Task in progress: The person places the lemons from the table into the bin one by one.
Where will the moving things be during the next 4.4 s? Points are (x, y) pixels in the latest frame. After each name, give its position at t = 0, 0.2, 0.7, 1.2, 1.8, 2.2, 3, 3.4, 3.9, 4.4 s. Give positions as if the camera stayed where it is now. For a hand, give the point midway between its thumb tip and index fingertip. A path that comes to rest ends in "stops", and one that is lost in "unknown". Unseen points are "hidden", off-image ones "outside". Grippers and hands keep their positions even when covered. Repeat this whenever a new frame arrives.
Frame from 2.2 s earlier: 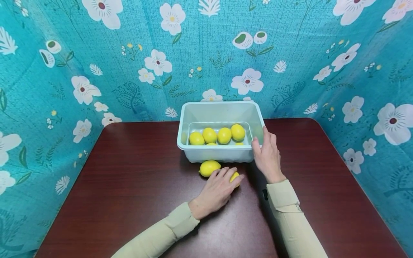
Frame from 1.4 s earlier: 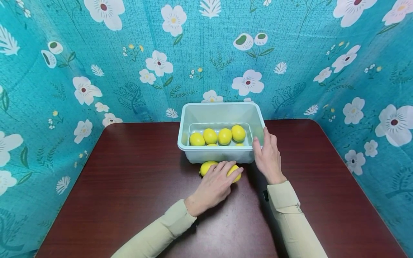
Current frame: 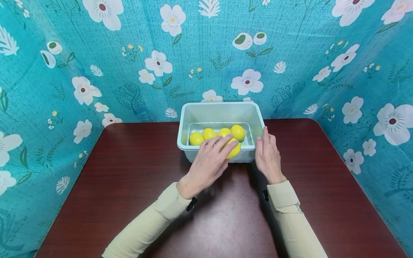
yellow lemon: (231, 148) (231, 145) (231, 141) (233, 139) (231, 137) (231, 137) (230, 139) (221, 143) stops
left hand: (235, 152) (236, 149) (235, 144) (237, 142) (233, 140) (234, 140) (234, 138) (228, 139) (229, 149) (234, 179)

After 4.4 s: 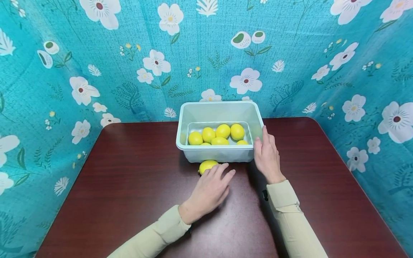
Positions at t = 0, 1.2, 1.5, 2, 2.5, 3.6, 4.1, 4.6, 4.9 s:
yellow lemon: (209, 168) (213, 171) (213, 172) stops
left hand: (233, 178) (221, 176) (221, 178) (221, 176) (219, 177) (220, 176) (221, 179) stops

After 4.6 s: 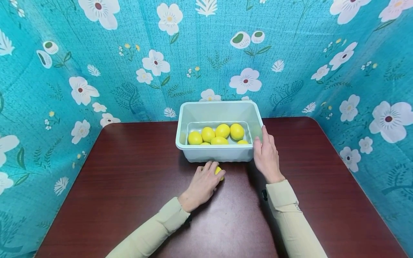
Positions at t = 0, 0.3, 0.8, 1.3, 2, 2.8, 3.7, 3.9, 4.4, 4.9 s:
yellow lemon: (215, 173) (215, 173) (215, 172) (215, 171) (216, 172) (218, 170) (220, 161) (221, 157) (221, 147) (223, 137)
left hand: (221, 181) (222, 179) (222, 175) (222, 174) (224, 174) (226, 172) (228, 162) (228, 159) (228, 149) (229, 140)

